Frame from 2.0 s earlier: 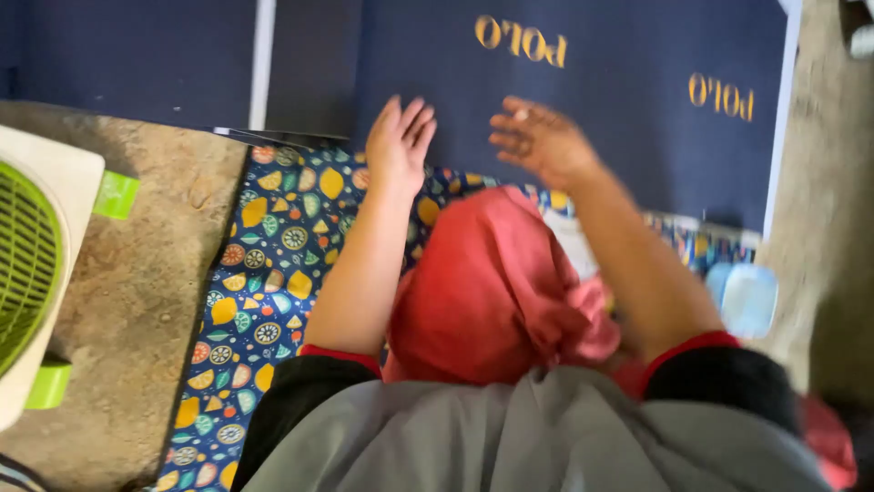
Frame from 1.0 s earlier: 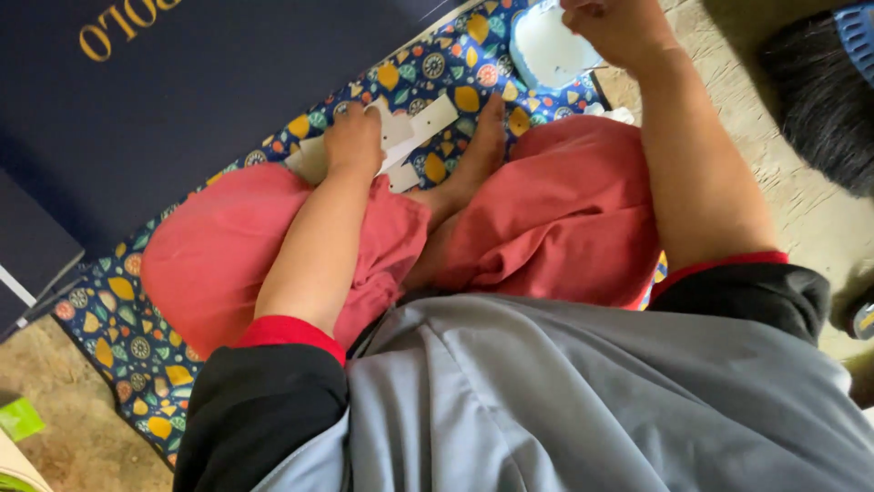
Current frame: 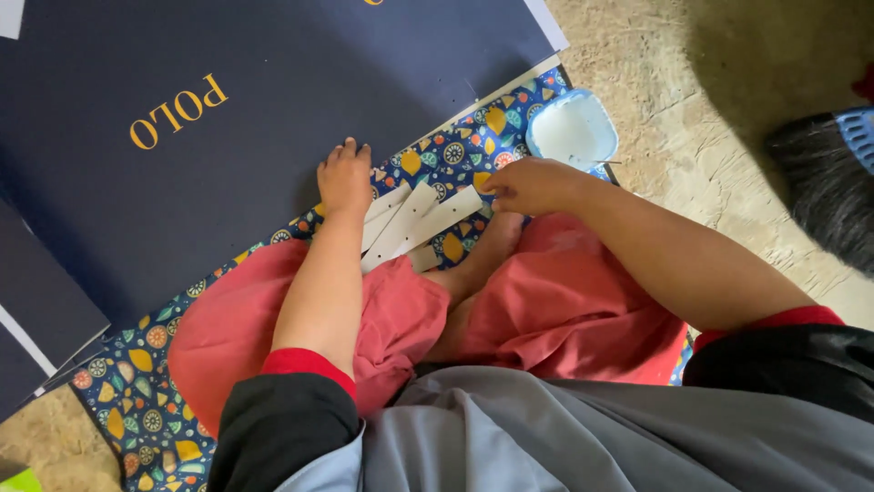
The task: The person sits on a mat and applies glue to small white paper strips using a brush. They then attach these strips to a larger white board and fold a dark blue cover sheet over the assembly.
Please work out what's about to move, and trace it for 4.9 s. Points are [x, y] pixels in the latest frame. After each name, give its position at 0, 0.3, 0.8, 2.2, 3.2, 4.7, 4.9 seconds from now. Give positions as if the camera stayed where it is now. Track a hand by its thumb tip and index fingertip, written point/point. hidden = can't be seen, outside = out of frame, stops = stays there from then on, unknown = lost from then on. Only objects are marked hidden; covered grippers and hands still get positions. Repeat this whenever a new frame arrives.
large navy POLO sheet with white back: [259, 109] [248, 107] [227, 95] [198, 90] [203, 108] [246, 179] [246, 179]
left hand: [370, 173]/[364, 148] [361, 163]/[362, 153] [383, 165]/[374, 138] [190, 220]/[196, 217] [194, 231]/[192, 237] [421, 227]/[403, 188] [406, 207]/[396, 195]
right hand: [493, 205]/[481, 191] [495, 200]/[483, 183] [429, 81]/[440, 78] [460, 46]/[419, 42] [432, 133]/[399, 137] [599, 139]/[608, 104] [592, 134]/[607, 115]

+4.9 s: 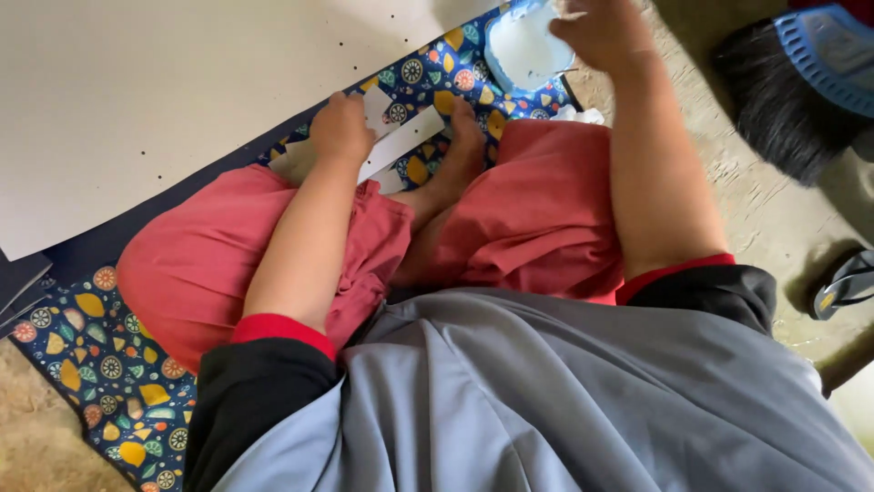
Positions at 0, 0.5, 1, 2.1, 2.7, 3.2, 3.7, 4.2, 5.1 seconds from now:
white paper strip with holes: [363, 116] [399, 116] [403, 113] [395, 93] [380, 58] [394, 62] [406, 52] [397, 54] [388, 41]
thin glue brush: [557, 70] [557, 70] [557, 70] [557, 70] hidden hidden [509, 45] [509, 40] hidden
left hand: [369, 128]/[357, 115] [413, 122]/[401, 75] [413, 118]/[406, 74] [406, 101]/[400, 99] [376, 103]/[377, 67] [384, 95]/[373, 60] [371, 81]/[368, 66] [365, 79]/[360, 60] [344, 70]/[344, 41]
right hand: [554, 26]/[568, 8] [404, 101]/[402, 45] [407, 100]/[398, 52] [410, 70]/[412, 68] [540, 69]/[550, 61] [511, 61]/[519, 56] [507, 26]/[509, 28] [520, 18]/[516, 21] unknown

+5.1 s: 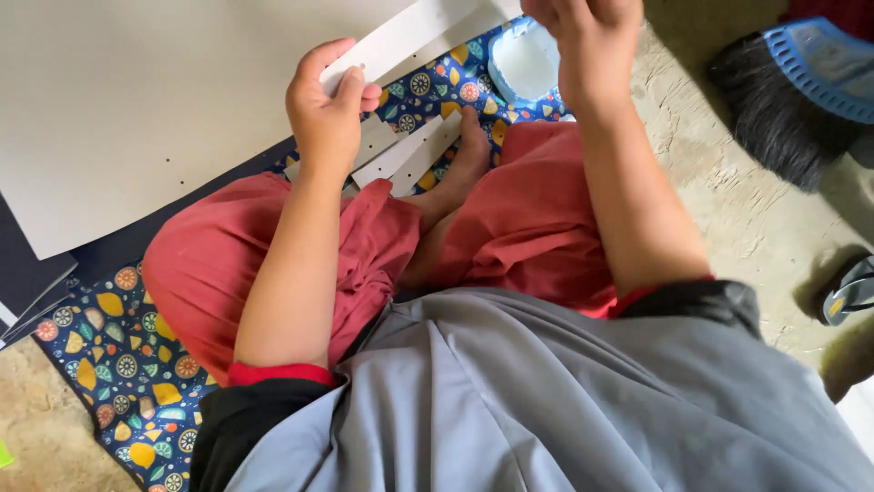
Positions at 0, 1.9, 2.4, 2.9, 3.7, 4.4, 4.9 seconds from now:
white paper strip with holes: [393, 44] hidden [128, 246] [269, 141] [258, 60] [349, 38] [382, 66]
thin glue brush: hidden hidden hidden hidden [325, 13] outside outside

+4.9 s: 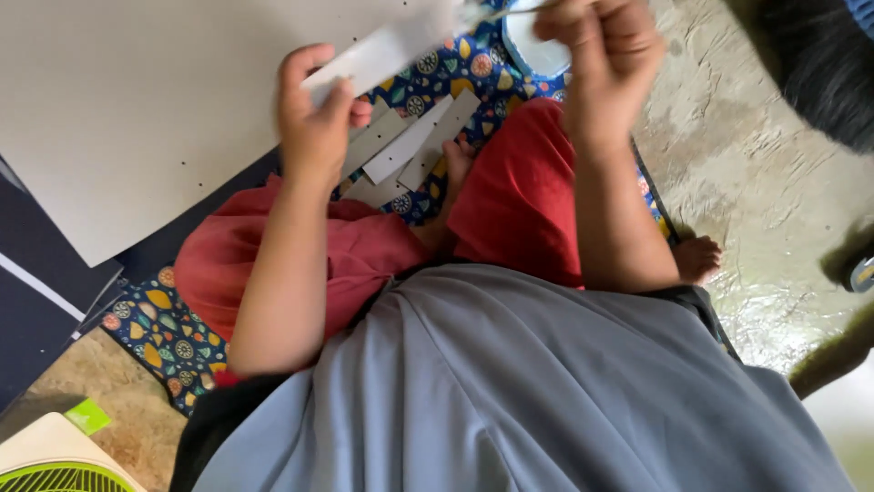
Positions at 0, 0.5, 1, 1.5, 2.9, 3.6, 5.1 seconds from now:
white paper strip with holes: [382, 52] [449, 71] stops
white paper strip with holes: hidden hidden hidden hidden hidden [383, 139] [387, 113]
thin glue brush: [512, 11] [565, 39] [563, 50] [566, 45] [569, 47] [569, 44] [436, 116]
left hand: [344, 81]/[331, 53] [402, 116]/[379, 84] [424, 178]/[411, 163] [429, 178]/[410, 160] [388, 148]/[374, 123] [390, 141]/[385, 151] [350, 151]/[341, 127]
right hand: [571, 5]/[555, 26] [575, 35]/[570, 32] [576, 44]/[573, 41] [584, 42]/[580, 40] [594, 41]/[590, 64] [599, 40]/[588, 51] [510, 126]/[502, 115]

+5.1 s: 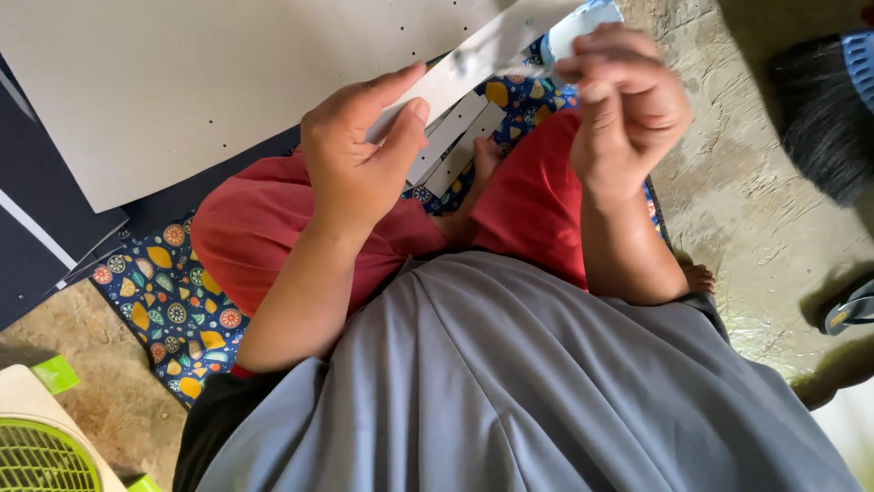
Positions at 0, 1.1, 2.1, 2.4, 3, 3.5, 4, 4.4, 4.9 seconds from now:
large navy POLO sheet with white back: [218, 61] [218, 61] [218, 61] [218, 61] [218, 61] [218, 61] [218, 61] [218, 61] [268, 25]
white paper strip with holes: [464, 66] [479, 44] [505, 40] [500, 47] [503, 39] [526, 24] [490, 68] [471, 104] [440, 111]
thin glue brush: [519, 68] [490, 90] [552, 18] [539, 32] [465, 116] [477, 95] [615, 37] [610, 69] [606, 61]
left hand: [418, 100]/[419, 71] [388, 105]/[401, 58] [394, 109]/[412, 65] [392, 110]/[413, 69] [389, 107]/[404, 64] [394, 109]/[413, 70] [440, 111]/[438, 79] [442, 137]/[426, 133] [375, 99]/[364, 84]
right hand: [593, 84]/[581, 77] [560, 124]/[541, 132] [635, 29]/[624, 13] [621, 35]/[603, 52] [520, 141]/[510, 139] [526, 152]/[520, 148] [633, 40]/[622, 52] [621, 79]/[629, 76] [572, 66]/[558, 62]

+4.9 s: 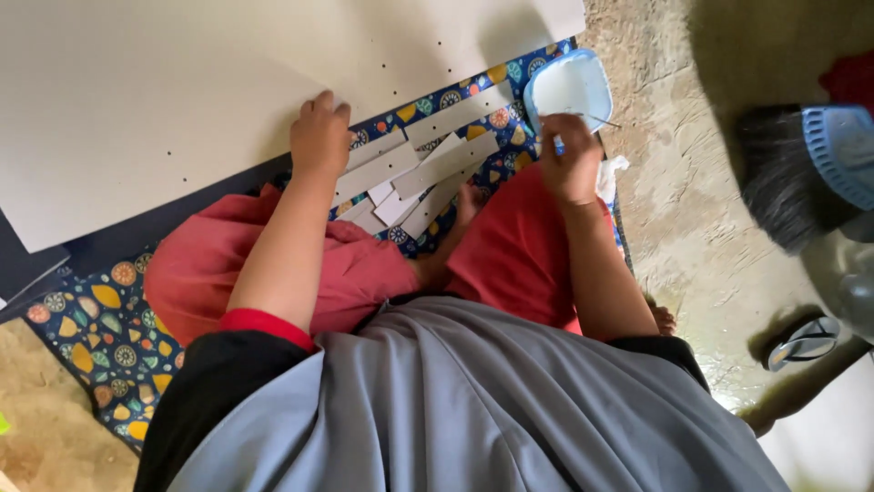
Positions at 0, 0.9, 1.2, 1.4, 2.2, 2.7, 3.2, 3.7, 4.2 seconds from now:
large navy POLO sheet with white back: [239, 75] [221, 49] [198, 47] [177, 46] [183, 9] [198, 30] [158, 34] [228, 55] [196, 114]
left hand: [353, 135]/[342, 119] [333, 122]/[335, 108] [334, 110]/[336, 92] [341, 108]/[325, 73] [185, 45]/[191, 35] [281, 79]/[264, 39] [299, 92]/[310, 74] [276, 109]/[278, 84] [286, 114]/[286, 91]
right hand: [555, 129]/[542, 126] [395, 88]/[391, 101] [409, 50]/[415, 62] [381, 46]/[384, 66] [323, 125]/[336, 81] [305, 96]/[303, 39] [470, 22]/outside [610, 42]/[550, 4] [491, 98]/[480, 100]

